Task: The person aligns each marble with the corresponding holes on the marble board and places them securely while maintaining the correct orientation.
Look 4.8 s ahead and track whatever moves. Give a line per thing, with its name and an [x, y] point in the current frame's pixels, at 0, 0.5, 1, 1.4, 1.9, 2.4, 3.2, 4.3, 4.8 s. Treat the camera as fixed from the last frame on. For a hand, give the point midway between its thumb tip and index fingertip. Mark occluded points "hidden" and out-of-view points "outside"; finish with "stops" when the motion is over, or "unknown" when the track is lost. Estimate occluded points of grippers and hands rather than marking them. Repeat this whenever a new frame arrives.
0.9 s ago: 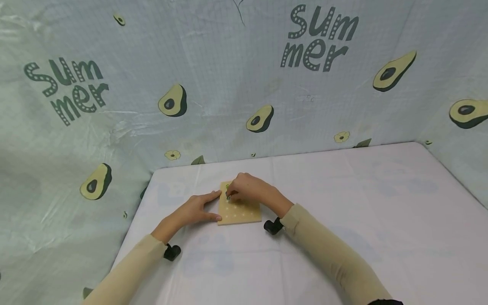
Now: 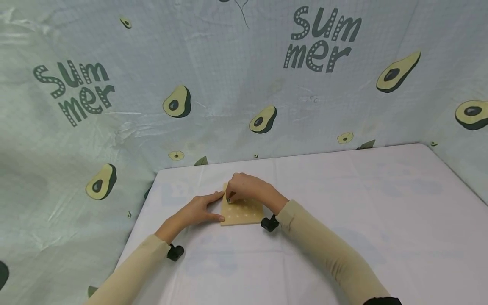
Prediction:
green glass marble: hidden hidden [278, 199] [278, 199] [278, 199] [278, 200] [278, 199] [266, 197] [258, 199]
right hand: [226, 201] [227, 201] [239, 192] [261, 188] [274, 197] [275, 201] [274, 200] [263, 198] [255, 201]

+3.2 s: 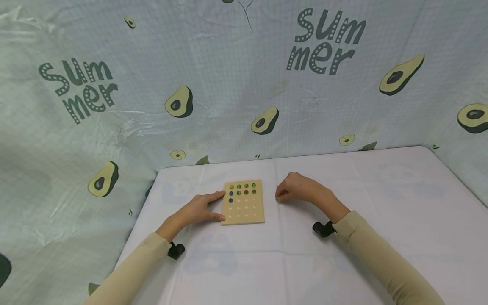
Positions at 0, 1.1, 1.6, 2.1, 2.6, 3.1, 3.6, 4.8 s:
green glass marble: [278, 200] [267, 198] [259, 200] [251, 200] [245, 200] [242, 200] [239, 200] hidden
right hand: [275, 201] [264, 199] [256, 202] [248, 201] [242, 201] [239, 201] [236, 201] unknown

